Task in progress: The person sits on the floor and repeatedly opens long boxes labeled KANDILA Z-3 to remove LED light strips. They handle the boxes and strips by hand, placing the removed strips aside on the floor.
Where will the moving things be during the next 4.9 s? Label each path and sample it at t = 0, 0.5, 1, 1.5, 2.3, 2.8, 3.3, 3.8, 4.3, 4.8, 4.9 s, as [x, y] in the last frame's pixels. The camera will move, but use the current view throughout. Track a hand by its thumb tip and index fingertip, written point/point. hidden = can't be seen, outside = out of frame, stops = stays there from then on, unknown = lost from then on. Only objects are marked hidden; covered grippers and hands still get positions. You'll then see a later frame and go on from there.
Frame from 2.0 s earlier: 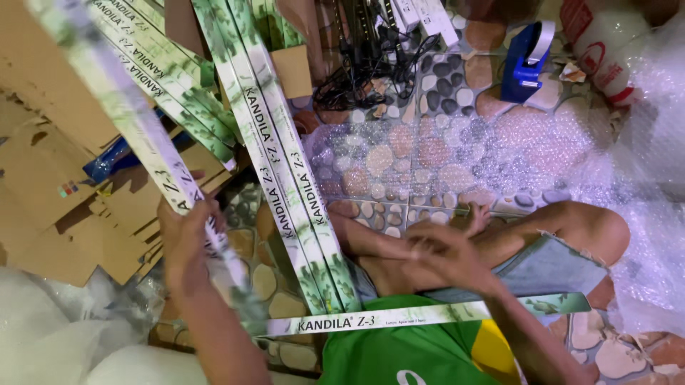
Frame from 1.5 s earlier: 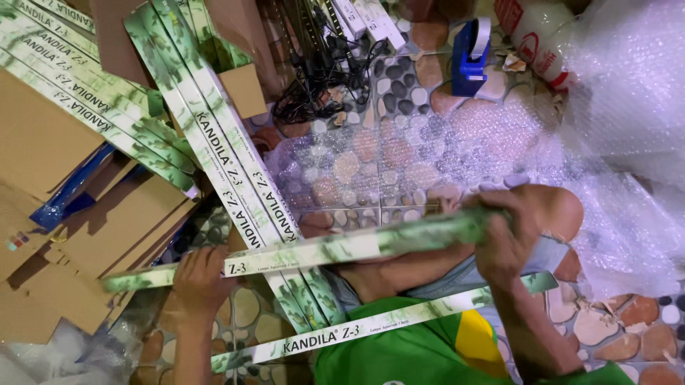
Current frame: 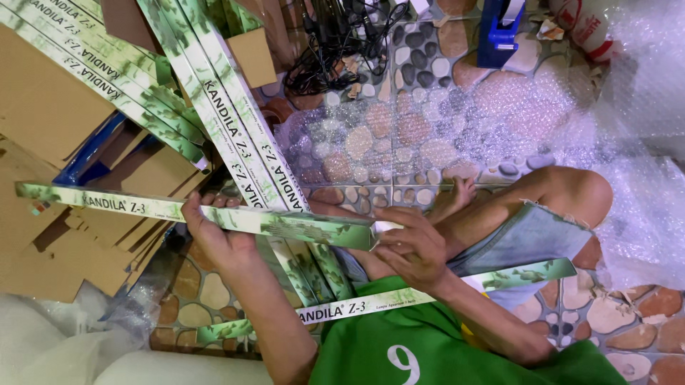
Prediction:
long green-white KANDILA Z-3 box: [198, 212] [184, 214] [165, 219] [155, 222] [109, 209] [72, 207] [29, 202] outside [40, 74] [76, 91] [76, 91]
black LED light strip with cord: hidden hidden hidden hidden hidden hidden [284, 227] [382, 179] outside outside outside
left hand: [200, 198]/[206, 210] [199, 197]/[208, 208] [195, 200]/[203, 211] [186, 201]/[199, 210] [135, 193]/[133, 203] [105, 194]/[106, 202] [68, 185]/[70, 201] outside [74, 75]/[4, 72] [197, 206]/[187, 198] [231, 224]/[221, 217]
right hand: [374, 252]/[382, 241] [384, 233]/[379, 228] [381, 239]/[377, 235] [365, 234]/[369, 230] [507, 277]/[502, 253] [427, 301]/[405, 274] [533, 215]/[522, 198] [490, 220]/[475, 203] outside [371, 89]/[370, 75] [385, 166]/[382, 155]

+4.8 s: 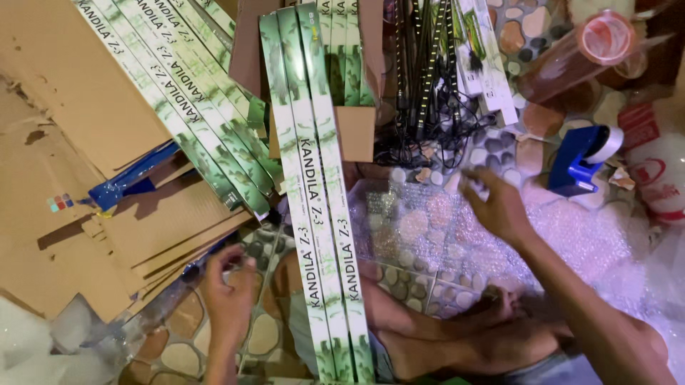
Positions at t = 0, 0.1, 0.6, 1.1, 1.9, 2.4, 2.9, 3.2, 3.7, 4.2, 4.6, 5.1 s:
long green-white KANDILA Z-3 box: outside outside outside [300, 322] [394, 310] [305, 232] [246, 270] [255, 274] [257, 266] [253, 277] [246, 277] [253, 272]
left hand: [250, 265]/[241, 251] [277, 290]/[264, 275] [341, 355]/[330, 340] [327, 356]/[306, 334] [349, 328]/[361, 315] [353, 308]/[351, 291] [230, 283]/[230, 242] [233, 283]/[241, 241] [238, 289]/[239, 262] [236, 264]/[247, 268] [226, 259]/[226, 270] [236, 253]/[237, 259]
right hand: [462, 194]/[460, 177] [452, 272]/[447, 256] outside [553, 367]/[547, 331] outside/[681, 360] [495, 347]/[484, 319] [489, 380]/[472, 344] outside/[478, 372] outside/[502, 365] outside outside/[491, 367] [514, 374]/[505, 357]

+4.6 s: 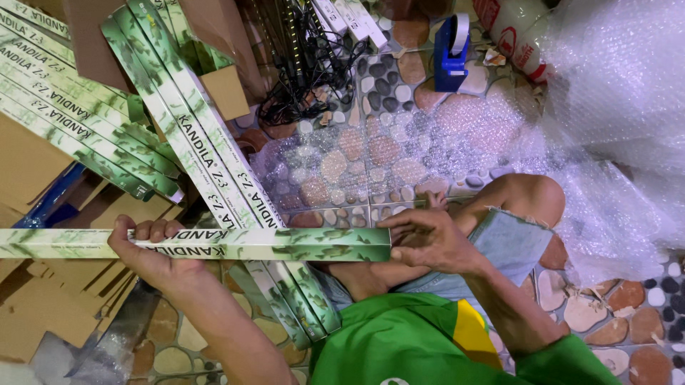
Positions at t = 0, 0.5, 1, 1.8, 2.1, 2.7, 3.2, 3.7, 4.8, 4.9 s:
long green-white KANDILA Z-3 box: [161, 244] [170, 240] [191, 247] [169, 244] [173, 243] [179, 237] [180, 230] [249, 240] [122, 252] [128, 251]
left hand: [126, 228]/[132, 239] [144, 226]/[148, 232] [150, 231]/[155, 239] [145, 228]/[160, 243] [149, 227]/[164, 241] [160, 220]/[171, 235] [169, 219]/[167, 224] [249, 261]/[227, 229] [162, 244]/[169, 235] [164, 240]/[170, 231]
right hand: [395, 261]/[382, 234] [399, 231]/[385, 219] [386, 265]/[385, 264] [393, 240]/[393, 222] [394, 247]/[396, 232] [400, 246]/[398, 237] [396, 304]/[374, 268] [511, 160]/[474, 139] [382, 256]/[368, 242] [385, 253]/[372, 242]

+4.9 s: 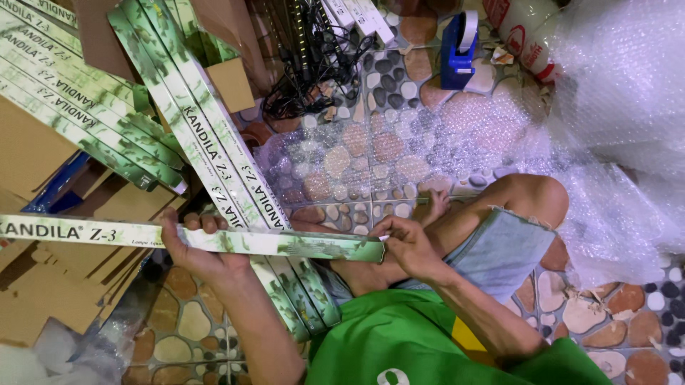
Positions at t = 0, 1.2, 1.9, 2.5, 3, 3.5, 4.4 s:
long green-white KANDILA Z-3 box: [134, 234] [160, 248] [120, 234] [65, 224] [17, 204] [12, 140] [83, 118]
long green-white KANDILA Z-3 box: [228, 147] [228, 147] [228, 147] [228, 147] [228, 147] [228, 147] [244, 151]
black LED light strip with cord: hidden hidden [357, 246] [312, 245] [280, 245] [372, 37] [281, 34]
left hand: [169, 226]/[175, 217] [173, 238]/[179, 236] [140, 224]/[157, 230] [94, 214]/[95, 223] [48, 189]/[55, 196] [25, 112]/[11, 127] [246, 226]/[226, 224]
right hand: [388, 247]/[375, 235] [369, 257]/[376, 264] [380, 258]/[382, 255] unknown

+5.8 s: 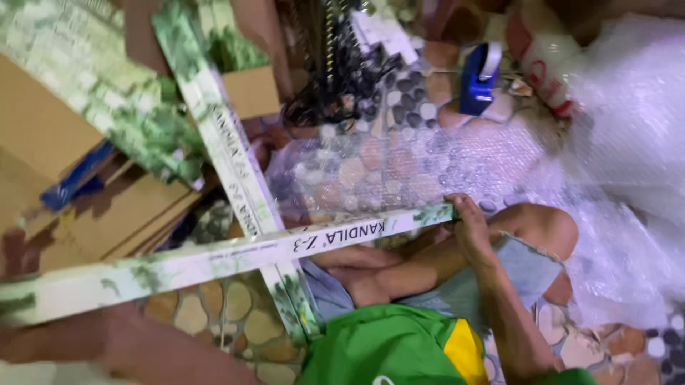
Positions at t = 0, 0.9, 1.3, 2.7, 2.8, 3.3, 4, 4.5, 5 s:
long green-white KANDILA Z-3 box: [241, 253] [200, 240] [181, 244] [186, 247] [186, 247] [190, 247] [244, 247] [164, 241] [179, 231]
left hand: [14, 270]/[15, 260] [186, 224]/[196, 229] [171, 232]/[171, 231] [175, 236]/[188, 247] [174, 236]/[188, 248] [182, 236]/[184, 240] [222, 238]/[225, 236] [186, 240]/[205, 237] [192, 225]/[209, 228]
right hand: [470, 209]/[459, 208] [398, 258]/[389, 233] [402, 255]/[385, 239] [394, 247]/[389, 224] [395, 245]/[390, 224] [390, 280]/[375, 254] [460, 205]/[442, 202] [375, 277]/[363, 254] [377, 268]/[377, 251]

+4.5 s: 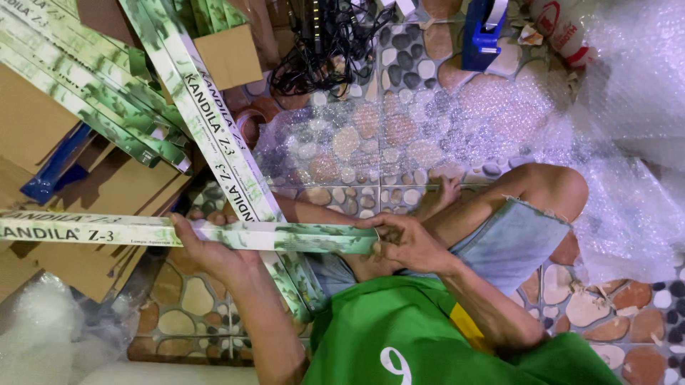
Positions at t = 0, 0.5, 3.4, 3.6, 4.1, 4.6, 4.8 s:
long green-white KANDILA Z-3 box: [139, 230] [152, 219] outside outside [66, 61] [66, 61] hidden
long green-white KANDILA Z-3 box: [217, 126] [217, 126] [217, 126] [217, 126] [217, 126] [240, 125] [199, 150]
black LED light strip with cord: hidden hidden [338, 172] [387, 6] outside stops
left hand: [166, 226]/[187, 221] [171, 209]/[191, 211] outside outside [167, 115]/[152, 112] [209, 185]/[195, 175] [95, 147]/[135, 122]
right hand: [372, 251]/[358, 228] [373, 244]/[372, 226] [501, 232]/[492, 225] [446, 135]/[453, 131] [317, 24]/outside [299, 236]/[298, 218] [339, 253]/[325, 238]

